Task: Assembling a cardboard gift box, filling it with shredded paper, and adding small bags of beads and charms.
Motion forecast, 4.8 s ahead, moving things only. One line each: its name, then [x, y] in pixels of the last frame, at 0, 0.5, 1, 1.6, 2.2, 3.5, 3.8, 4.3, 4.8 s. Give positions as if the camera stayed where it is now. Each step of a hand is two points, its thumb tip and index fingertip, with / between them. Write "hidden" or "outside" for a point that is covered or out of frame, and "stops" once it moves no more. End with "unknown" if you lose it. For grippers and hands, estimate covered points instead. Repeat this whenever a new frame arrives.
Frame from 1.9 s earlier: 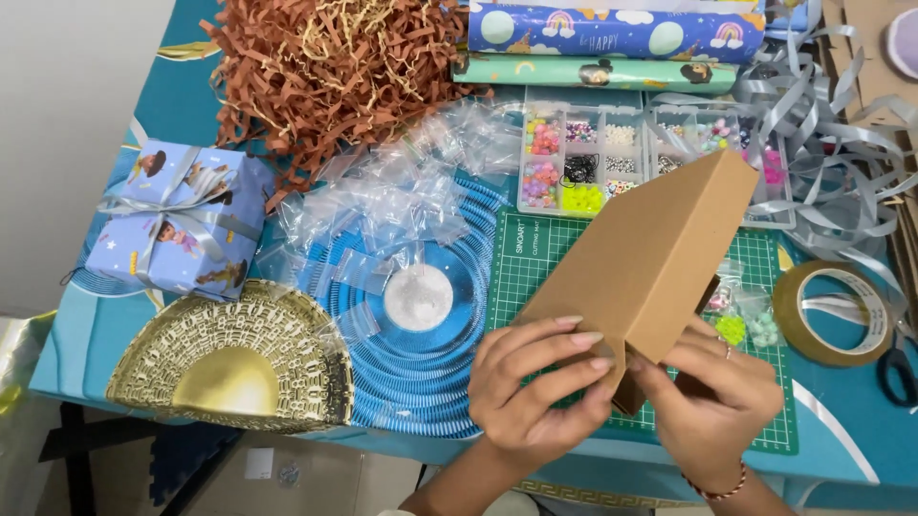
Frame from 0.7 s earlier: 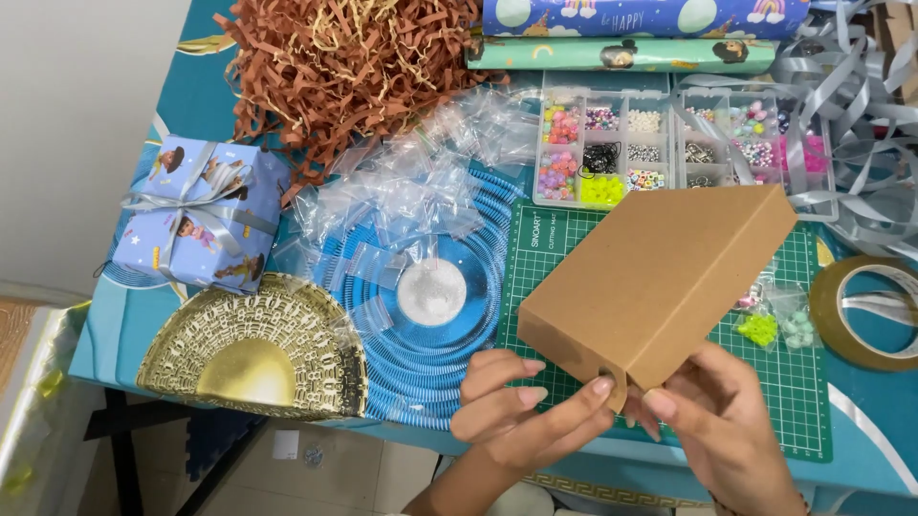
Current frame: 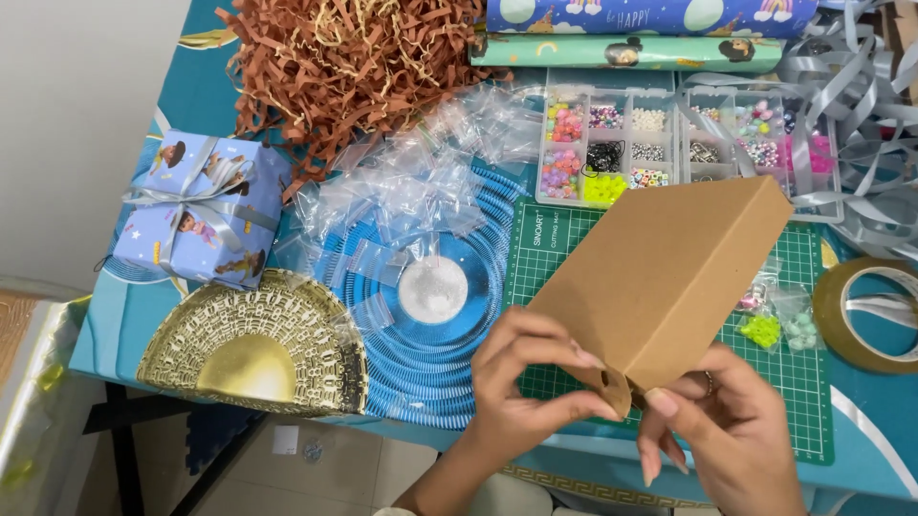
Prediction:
brown cardboard gift box: [657, 287] [672, 301] [665, 344] [654, 305] [668, 257] [626, 281] [624, 269] [630, 262] [635, 263]
clump of tan shredded paper: [427, 14] [427, 14] [427, 14] [427, 14] outside hidden [592, 300] [596, 329] [584, 360]
left hand: [617, 407]/[590, 358] [604, 374]/[596, 333] [536, 351]/[554, 319] [589, 339]/[539, 227] [574, 332]/[595, 248] [545, 292]/[555, 215] [555, 303]/[557, 228] [548, 303]/[560, 226] [557, 308]/[564, 236]
right hand: [657, 392]/[653, 368] [653, 417]/[625, 388] [784, 366]/[798, 305] [796, 172]/[786, 151] outside outside [687, 366]/[643, 259] [645, 385]/[640, 365] [558, 303]/[497, 279]

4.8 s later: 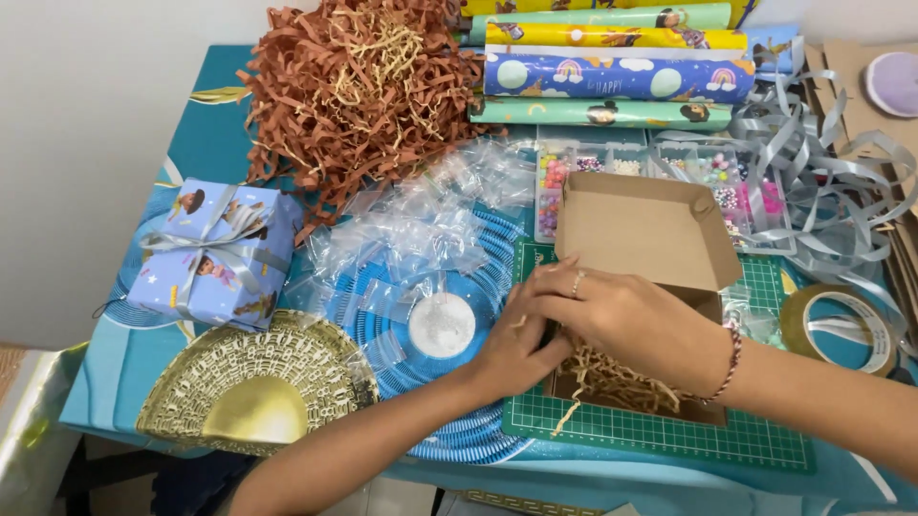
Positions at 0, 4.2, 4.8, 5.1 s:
brown cardboard gift box: [643, 287] [659, 299] stops
clump of tan shredded paper: [614, 370] [649, 374] [642, 345] [649, 353]
small tuft of tan shredded paper: [380, 60] [785, 144] [633, 309] [649, 333]
left hand: [576, 330]/[578, 265] [319, 92]/[337, 69] [608, 419]/[643, 371] [609, 430]/[599, 372]
right hand: [575, 326]/[521, 305] [826, 158]/[773, 166] [665, 449]/[633, 374] [683, 434]/[659, 391]

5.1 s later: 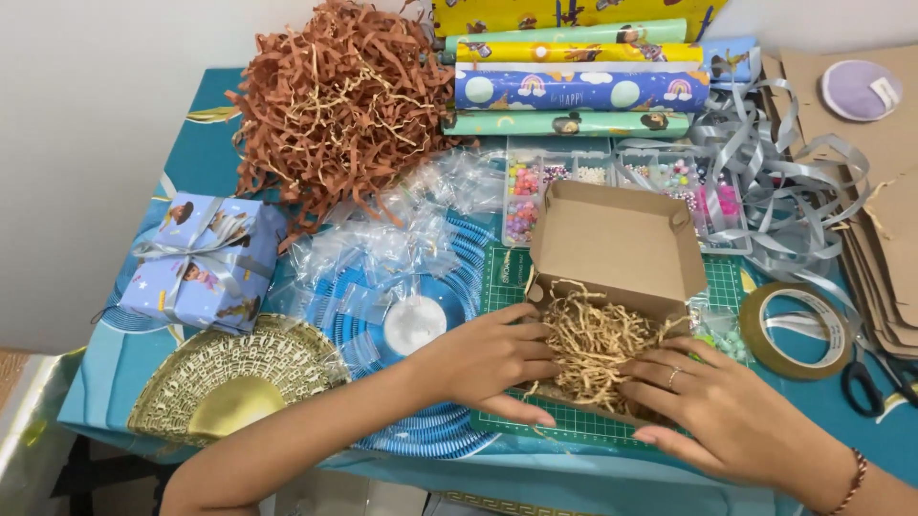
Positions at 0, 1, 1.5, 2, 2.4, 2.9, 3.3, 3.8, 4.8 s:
brown cardboard gift box: [610, 294] [610, 294] [595, 305] [598, 306] [599, 305] [599, 305] [599, 305] [601, 310] [594, 299]
clump of tan shredded paper: [595, 351] [591, 366] [591, 366] [591, 366] [591, 363] [582, 368] [585, 364] [584, 368] [579, 356]
left hand: [551, 425]/[551, 371] [537, 314]/[542, 297] [504, 290]/[504, 282] [560, 335]/[570, 313] [563, 450]/[565, 378] [517, 353]/[550, 349] [529, 423]/[524, 405] [555, 333]/[571, 319] [536, 411]/[505, 288]
right hand: [634, 432]/[616, 391] [691, 373]/[668, 341] [712, 331]/[673, 320] [714, 343]/[670, 319] [632, 462]/[606, 397] [628, 404]/[598, 342] [634, 393]/[608, 354] [659, 410]/[630, 372] [726, 341]/[721, 307]

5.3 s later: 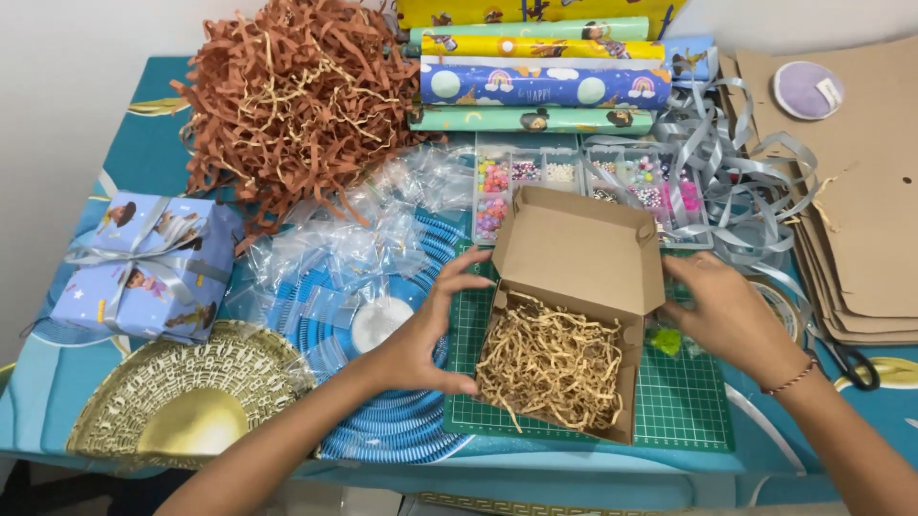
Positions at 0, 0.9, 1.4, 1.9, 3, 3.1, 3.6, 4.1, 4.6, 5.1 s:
brown cardboard gift box: [571, 308] [563, 308] [568, 281] [556, 267] [553, 262] stops
bag of pink beads: [662, 304] [692, 284] [533, 340] [522, 324] [520, 313] stops
bag of silver charms: hidden [652, 313] hidden hidden [668, 289] [644, 292] [556, 312] stops
bag of mint green beads: [691, 334] [691, 334] [691, 334] [691, 334] [691, 334] [691, 334] [690, 333] [689, 332] [711, 336] [595, 347]
left hand: [479, 393]/[492, 287] [486, 416]/[470, 268] [507, 415]/[504, 276] [509, 414]/[494, 284] [508, 405]/[481, 279] [509, 406]/[485, 283] [512, 404]/[485, 280] [512, 407]/[475, 280] [513, 405]/[490, 282] [514, 405]/[481, 280]
right hand: [658, 310]/[646, 265] [710, 284]/[701, 265] [550, 337]/[546, 333] [537, 314]/[542, 313] [686, 270]/[677, 256] [657, 279]/[632, 262] [566, 305]/[567, 295] [684, 326]/[691, 297] [709, 337]/[709, 303] [607, 347]/[619, 344]

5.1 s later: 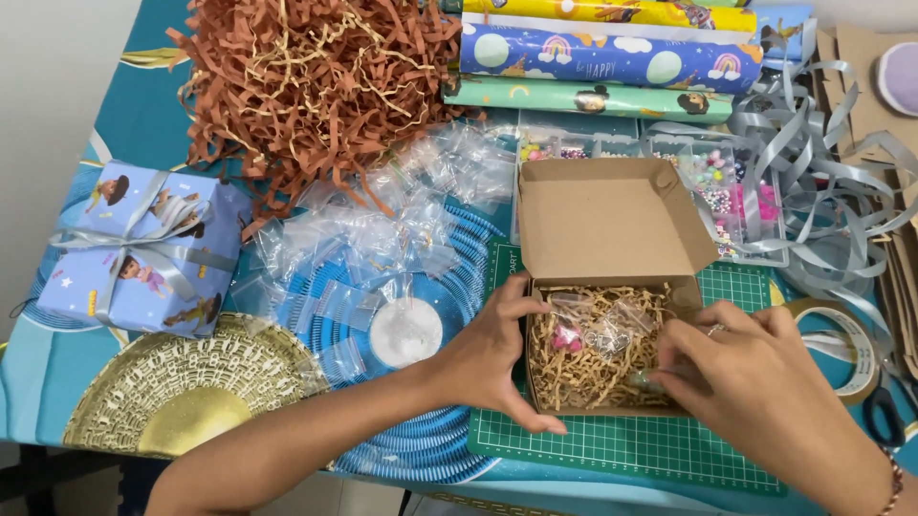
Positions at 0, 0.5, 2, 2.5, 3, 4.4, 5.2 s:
bag of mint green beads: [648, 377] [656, 360] [649, 342] hidden hidden [654, 332] [654, 332]
bag of neon yellow beads: hidden hidden hidden hidden hidden [743, 337] [601, 374]
left hand: [552, 434]/[530, 300] [552, 432]/[533, 299] [558, 432]/[547, 303] stops
right hand: [661, 376]/[675, 375] [655, 327]/[656, 329] [643, 301]/[650, 305] [613, 344]/[636, 301] [619, 325]/[635, 301] [761, 356]/[759, 332] [600, 364]/[589, 341]

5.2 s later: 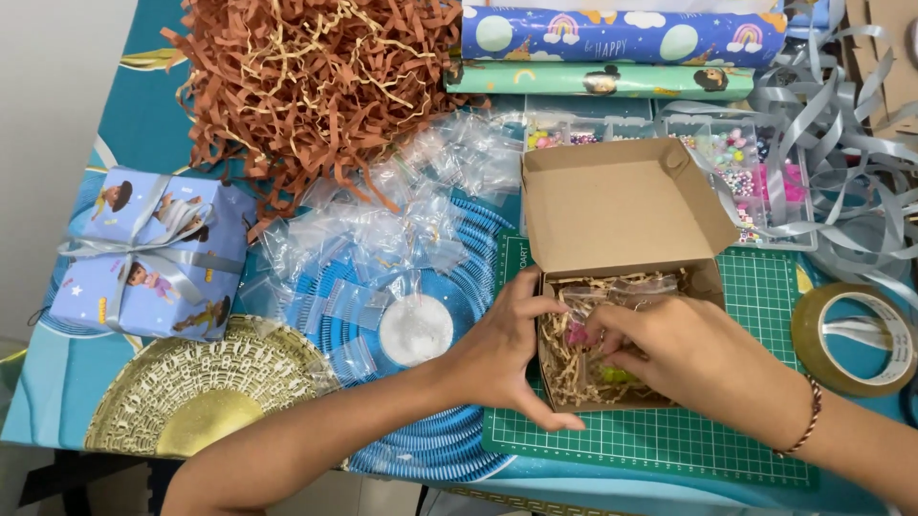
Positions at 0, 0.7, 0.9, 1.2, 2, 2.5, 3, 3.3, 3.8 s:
brown cardboard gift box: [625, 272] [641, 279] [641, 281] [658, 295] [627, 351] [632, 363] [626, 308] [626, 311] [633, 321]
left hand: [574, 432]/[559, 299] [564, 422]/[553, 291] [564, 412]/[528, 272] [562, 316]/[532, 222] [514, 335]/[581, 299] [540, 446]/[600, 348] [553, 372]/[583, 329] [556, 381]/[584, 329] [598, 384]/[585, 254]
right hand: [615, 359]/[604, 336] [748, 271]/[777, 232] [748, 270]/[767, 208] [765, 288]/[760, 233] [743, 343]/[703, 320] [698, 442]/[652, 332] [701, 386]/[674, 305] [703, 390]/[674, 282] [652, 391]/[658, 281]

